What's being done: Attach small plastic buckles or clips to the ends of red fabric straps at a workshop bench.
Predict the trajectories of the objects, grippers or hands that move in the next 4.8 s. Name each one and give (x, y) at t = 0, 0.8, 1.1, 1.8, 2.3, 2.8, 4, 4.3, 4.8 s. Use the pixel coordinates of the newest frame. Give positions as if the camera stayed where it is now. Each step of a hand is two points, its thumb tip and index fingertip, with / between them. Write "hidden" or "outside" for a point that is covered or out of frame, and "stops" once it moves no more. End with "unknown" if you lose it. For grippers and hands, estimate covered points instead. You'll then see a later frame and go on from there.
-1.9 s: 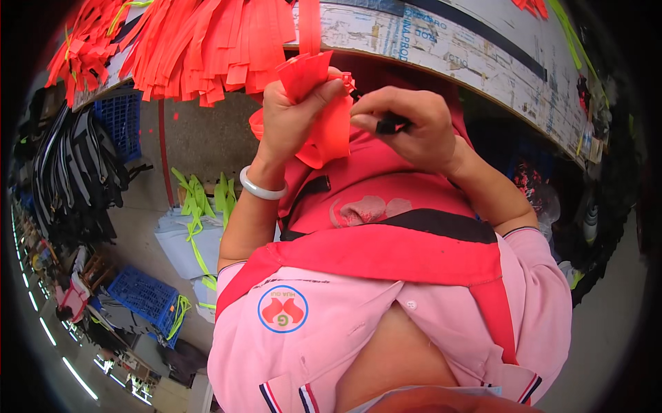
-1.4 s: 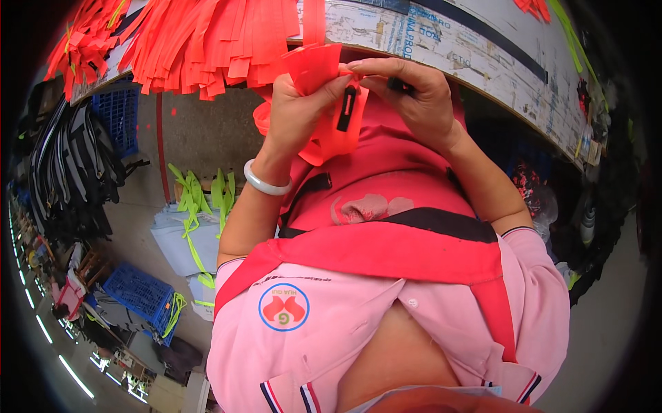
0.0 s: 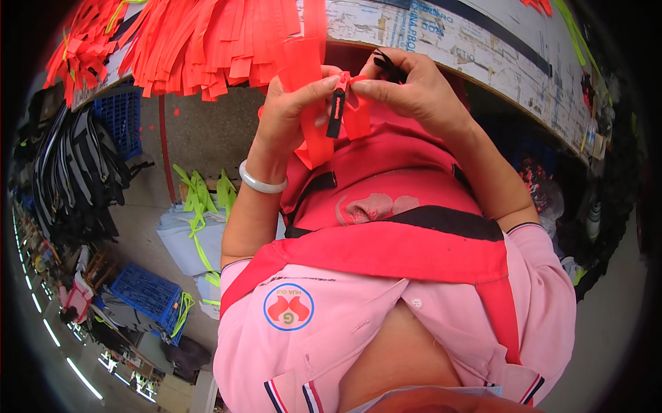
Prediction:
bunch of red fabric straps: (301, 67) (301, 68) (301, 68) (299, 69) (302, 66) (300, 69) (312, 88) (317, 89) (319, 92)
handful of black clips: (389, 66) (385, 71) (385, 65) (385, 60) (376, 71) (381, 74) (383, 86) (386, 94) (379, 100)
black clip with pull tab: (336, 112) (347, 120) (345, 115) (363, 105) (308, 81) (305, 83) (308, 111) stops
right hand: (362, 89)/(365, 89) (359, 97)/(371, 97) (358, 90)/(368, 88) (356, 83)/(361, 82) (348, 93)/(339, 77) (356, 96)/(362, 94) (354, 96)/(354, 79) (354, 101)/(354, 82) (352, 104)/(353, 86)

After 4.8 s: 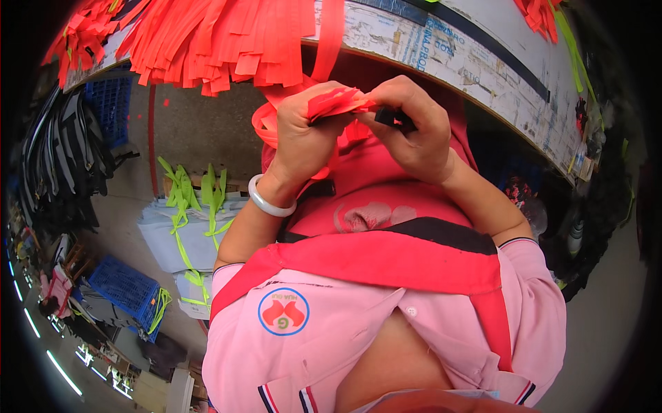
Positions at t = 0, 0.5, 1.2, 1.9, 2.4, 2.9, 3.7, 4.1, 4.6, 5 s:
bunch of red fabric straps: (331, 102) (332, 91) (322, 85) (319, 88) (317, 88) (316, 88) (327, 93) (329, 93) (332, 93) (340, 87)
handful of black clips: (394, 119) (402, 94) (401, 84) (397, 85) (401, 84) (399, 81) (391, 93) (383, 93) (388, 91) (392, 93)
red fabric strap: (357, 126) (353, 127) (370, 119) (371, 126) (370, 126) (368, 125) (364, 132) (360, 130) stops
black clip with pull tab: (320, 116) (319, 112) (360, 102) (360, 109) (363, 103) (354, 108) (361, 113) (369, 119) (372, 123) (372, 117)
left hand: (357, 114)/(365, 98) (355, 101)/(356, 80) (351, 96)/(355, 93) (342, 96)/(350, 97) (347, 97)/(351, 88) (341, 95)/(349, 93) (356, 103)/(359, 92) (353, 103)/(355, 90) (358, 102)/(360, 92) (364, 99)/(369, 81)
right hand: (365, 119)/(370, 101) (361, 100)/(362, 85) (365, 90)/(358, 78) (363, 87)/(360, 86) (369, 82)/(365, 81) (366, 82)/(363, 84) (360, 92)/(363, 89) (366, 103)/(358, 91) (357, 102)/(360, 93) (364, 97)/(368, 89)

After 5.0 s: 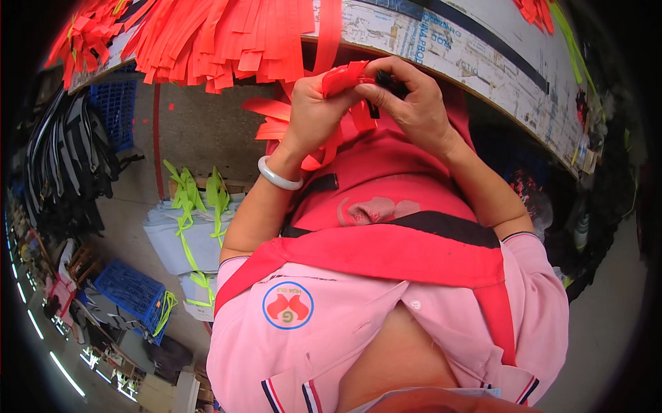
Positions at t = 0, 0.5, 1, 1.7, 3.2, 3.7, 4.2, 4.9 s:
bunch of red fabric straps: (340, 80) (355, 66) (373, 63) (366, 68) (372, 59) (363, 69) (304, 66) (313, 59)
handful of black clips: (391, 83) (409, 75) (414, 63) (439, 79) (421, 58) (428, 88) (419, 48) (372, 32)
red fabric strap: (361, 118) (374, 116) (399, 103) (406, 98) (405, 93) (404, 106) (384, 23) hidden
black clip with pull tab: (372, 107) (387, 99) (391, 79) (388, 98) (392, 80) (395, 105) (383, 75) hidden
left hand: (363, 90)/(368, 73) (376, 80)/(378, 77) (387, 66)/(396, 69) (396, 76)/(396, 70) (392, 62)/(397, 63) (396, 79)/(397, 78) (343, 69)/(347, 68) (349, 67)/(353, 69)
right hand: (364, 88)/(367, 80) (384, 74)/(381, 75) (401, 59)/(406, 63) (418, 68)/(408, 77) (405, 53)/(409, 57) (403, 90)/(407, 84) (388, 47)/(385, 53) (342, 33)/(334, 37)

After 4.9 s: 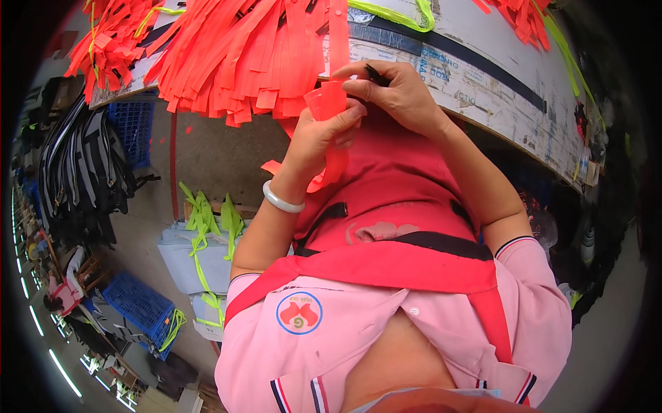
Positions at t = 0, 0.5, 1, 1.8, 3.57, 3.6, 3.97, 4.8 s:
bunch of red fabric straps: (326, 101) (321, 100) (349, 126) (341, 111) (337, 124) (337, 124) (342, 127) (318, 108)
handful of black clips: (376, 75) (388, 93) (376, 106) (376, 125) (403, 115) (403, 115) (403, 116) (431, 92)
red fabric strap: hidden (344, 134) (361, 133) (341, 156) (352, 154) (352, 154) (355, 153) (380, 104)
black clip with pull tab: hidden hidden hidden (367, 123) (377, 146) (379, 146) (388, 147) (369, 136)
left hand: (357, 109)/(361, 110) (352, 106)/(352, 102) (366, 120)/(360, 117) (365, 119)/(366, 114) (360, 125)/(367, 122) (361, 125)/(368, 122) (364, 128)/(370, 130) (353, 113)/(359, 105)
right hand: (350, 78)/(344, 80) (370, 99)/(369, 102) (364, 120)/(367, 121) (367, 133)/(368, 127) (376, 116)/(367, 115) (375, 116)/(366, 115) (374, 117)/(367, 121) (399, 88)/(393, 91)

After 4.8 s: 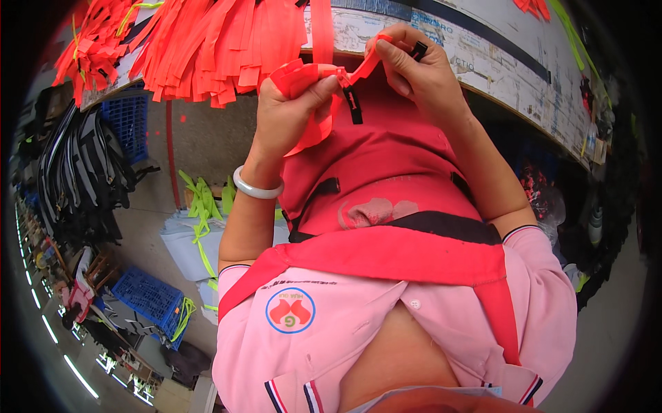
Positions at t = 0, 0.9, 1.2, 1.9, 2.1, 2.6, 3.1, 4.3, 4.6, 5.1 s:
bunch of red fabric straps: (295, 78) (294, 84) (294, 82) (296, 80) (308, 87) (323, 100) (324, 107) (326, 103) stops
handful of black clips: (418, 51) (394, 77) (394, 79) (391, 73) (388, 78) (380, 95) (380, 99) (386, 93) (384, 103) (383, 101)
red fabric strap: (362, 68) (355, 120) (354, 122) (353, 121) (349, 124) (344, 138) (347, 144) (356, 133) stops
black clip with pull tab: (353, 103) (343, 118) (348, 114) (340, 106) (358, 108) (355, 122) (353, 128) (349, 127) (348, 135) (351, 129)
left hand: (333, 80)/(340, 72) (330, 88)/(339, 83) (330, 84)/(341, 82) (330, 81)/(341, 79) (340, 90)/(345, 87) (349, 99)/(352, 90) (351, 109)/(355, 102) stops
right hand: (380, 49)/(375, 53) (356, 91)/(356, 93) (355, 88)/(357, 87) (351, 77)/(352, 81) (352, 80)/(352, 78) (350, 102)/(355, 87) (351, 107)/(353, 94) (353, 104)/(356, 93) (353, 110)/(354, 98) (354, 110)/(356, 97)

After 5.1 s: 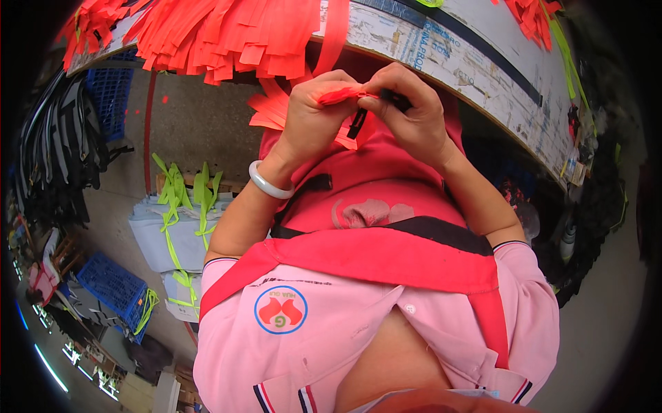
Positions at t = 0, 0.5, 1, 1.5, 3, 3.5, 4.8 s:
bunch of red fabric straps: (337, 96) (366, 70) (376, 70) (358, 77) (224, 86) (284, 63) (307, 68)
handful of black clips: (395, 100) (419, 78) (408, 67) (439, 92) outside hidden (374, 63)
red fabric strap: (362, 126) (392, 117) (387, 110) (398, 113) (305, 28) hidden hidden
black clip with pull tab: (357, 123) (395, 97) (394, 84) (392, 109) outside hidden hidden
red fabric strap: (338, 22) (338, 22) (338, 22) (338, 22) (338, 22) (330, 19) (330, 10)
left hand: (361, 102)/(367, 95) (388, 78)/(392, 81) (393, 74)/(402, 74) (395, 84)/(398, 81) (250, 74)/(257, 71) (314, 61)/(322, 60) (338, 81)/(339, 76)
right hand: (364, 104)/(369, 91) (401, 73)/(398, 79) (401, 62)/(408, 65) (423, 78)/(410, 85) outside outside (342, 69)/(347, 68)

